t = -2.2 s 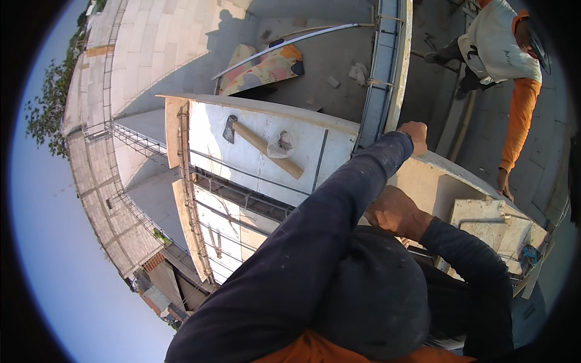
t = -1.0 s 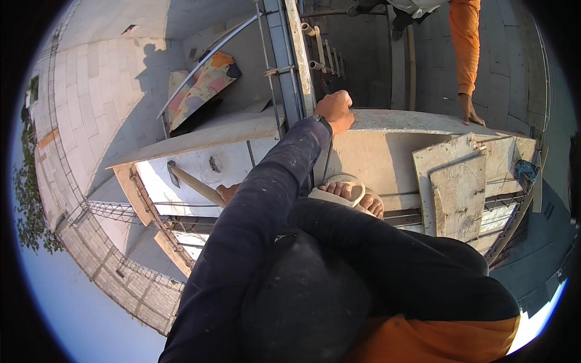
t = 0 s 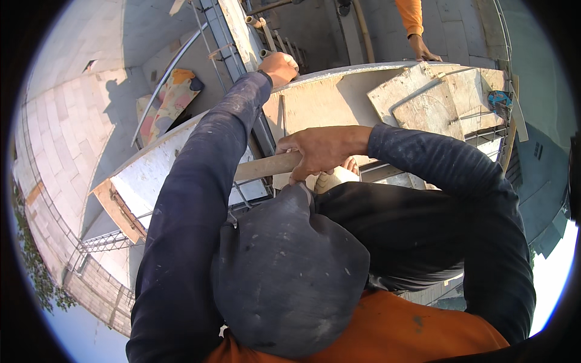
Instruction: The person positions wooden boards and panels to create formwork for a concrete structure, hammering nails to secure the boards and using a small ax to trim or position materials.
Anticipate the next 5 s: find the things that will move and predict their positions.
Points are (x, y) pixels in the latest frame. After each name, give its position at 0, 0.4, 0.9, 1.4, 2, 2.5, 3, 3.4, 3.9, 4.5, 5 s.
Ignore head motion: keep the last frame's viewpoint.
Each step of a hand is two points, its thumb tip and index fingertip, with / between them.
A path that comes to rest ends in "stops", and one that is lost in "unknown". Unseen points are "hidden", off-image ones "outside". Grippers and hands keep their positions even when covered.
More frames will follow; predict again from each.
small ax with wooden handle: (259, 169) (312, 172) (405, 110) (354, 50) (346, 53) (337, 35) (346, 58) (345, 58) (341, 60) (339, 47) (327, 25)
left hand: (296, 71)/(297, 70) (296, 69)/(297, 70) (296, 75)/(295, 73) (294, 77)/(292, 78) (296, 78)/(290, 79) (294, 79)/(288, 81) (297, 78)/(289, 79) (296, 78)/(286, 80) (291, 79)/(287, 79) (286, 93)/(287, 86) (286, 93)/(288, 88)
right hand: (295, 184)/(289, 163) (375, 192)/(362, 168) (465, 172)/(444, 159) (380, 87)/(366, 58) (367, 70)/(352, 51) (360, 60)/(348, 41) (366, 68)/(351, 50) (364, 71)/(350, 55) (362, 71)/(346, 56) (364, 63)/(350, 48) (355, 53)/(343, 36)

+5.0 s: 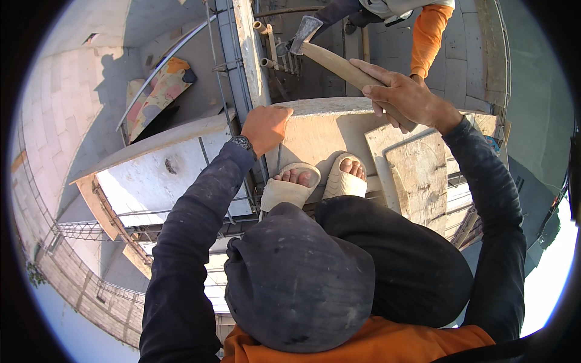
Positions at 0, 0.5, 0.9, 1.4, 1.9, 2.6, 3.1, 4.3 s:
small ax with wooden handle: (347, 72) (345, 104) (343, 96) (340, 101) (338, 83) (341, 106) (341, 91) (328, 88)
right hand: (365, 100)/(354, 75) (367, 106)/(356, 83) (364, 102)/(353, 81) (359, 108)/(348, 88) (359, 91)/(350, 69) (358, 109)/(346, 89) (360, 97)/(348, 75) (343, 119)/(344, 96)

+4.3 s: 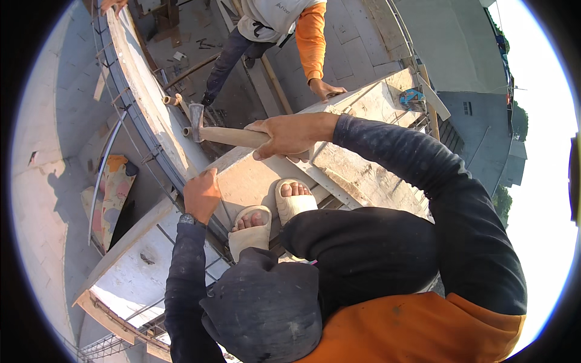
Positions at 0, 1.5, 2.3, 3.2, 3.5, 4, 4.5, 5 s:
small ax with wooden handle: (238, 137) (261, 197) (271, 190) (288, 155) (338, 109) (339, 97) (342, 87) (338, 91)
stack of weathered wooden planks: (372, 181) (372, 181) (372, 181) (392, 172) (400, 172) (418, 159) (416, 155) (408, 153)
left hand: (214, 179)/(214, 172) (146, 259)/(142, 259) (137, 273)/(137, 274) (162, 194)/(163, 188) (158, 187)/(160, 183) (139, 209)/(138, 207) (173, 171)/(169, 170) (161, 125)/(156, 130)
right hand: (259, 157)/(255, 137) (287, 216)/(288, 199) (298, 195)/(300, 180) (307, 156)/(307, 146) (360, 116)/(357, 107) (358, 104)/(356, 96) (361, 95)/(357, 88) (356, 102)/(355, 96)

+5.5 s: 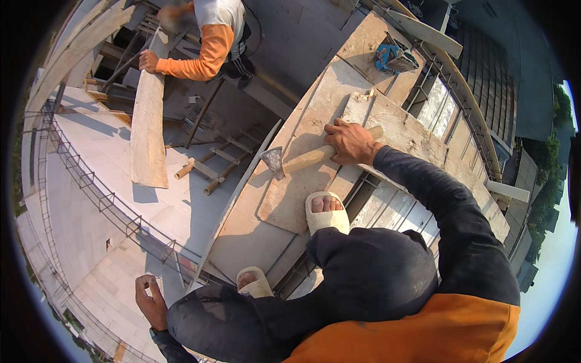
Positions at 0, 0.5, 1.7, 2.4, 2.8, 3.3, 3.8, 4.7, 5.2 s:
small ax with wooden handle: (307, 160) (336, 148) (351, 188) stops
long grey plywood formwork panel: (238, 195) (238, 195) (258, 177) (260, 178) (252, 181) (259, 172) (257, 177) (260, 175) (251, 185)
stack of weathered wooden planks: (422, 152) (409, 162) stops
left hand: (150, 279)/(151, 280) (171, 232)/(170, 233) (232, 187)/(235, 190) (234, 185)/(236, 189) (237, 183)/(238, 187) (239, 184)/(242, 187) (240, 187)/(242, 188) (240, 186)/(244, 189) (197, 192)/(198, 195)
right hand: (336, 154)/(334, 145) (343, 173)/(353, 163) (355, 203)/(368, 188) (300, 116)/(299, 103) (286, 117)/(290, 115) (295, 117)/(295, 114) (297, 122)/(291, 115) (296, 123)/(288, 120) (294, 127)/(286, 122)

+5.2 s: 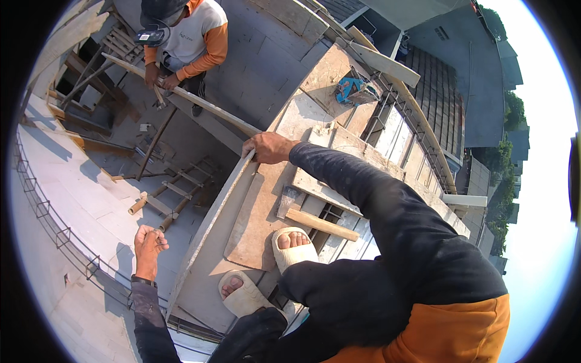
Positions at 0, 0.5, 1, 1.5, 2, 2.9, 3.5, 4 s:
long grey plywood formwork panel: (211, 222) (212, 218) (205, 234) (202, 236) (198, 245) (228, 200) (239, 191) (236, 194)
left hand: (154, 229)/(155, 232) (172, 233)/(176, 234) (145, 251)/(149, 245) (109, 306)/(109, 296) (109, 313)/(108, 302) (232, 151)/(236, 149) (248, 154)/(250, 156) (244, 155)/(245, 159)
right hand: (252, 161)/(245, 157) (257, 160)/(251, 156) (257, 154)/(251, 149) (257, 150)/(250, 146) (251, 156)/(246, 153) (266, 155)/(250, 157) (284, 144)/(265, 140) (326, 234)/(322, 221)

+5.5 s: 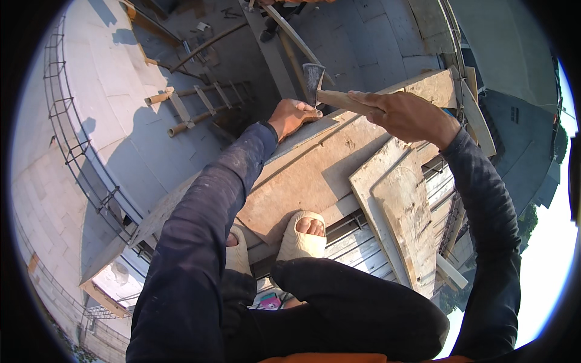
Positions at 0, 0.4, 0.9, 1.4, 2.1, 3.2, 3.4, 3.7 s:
small ax with wooden handle: (350, 103) (347, 98) (342, 95) (345, 102) (340, 60) (345, 98) (353, 57) (346, 58)
left hand: (320, 117)/(314, 117) (320, 115)/(315, 117) (312, 113)/(310, 110) (307, 122)/(301, 129) (292, 124)/(288, 130) (294, 123)/(291, 127) (298, 124)/(294, 134) (289, 126)/(284, 132)
right hand: (367, 113)/(354, 91) (370, 106)/(354, 88) (367, 104)/(353, 87) (363, 108)/(351, 88) (361, 82)/(349, 60) (364, 104)/(348, 78) (371, 91)/(361, 69) (368, 82)/(353, 58)

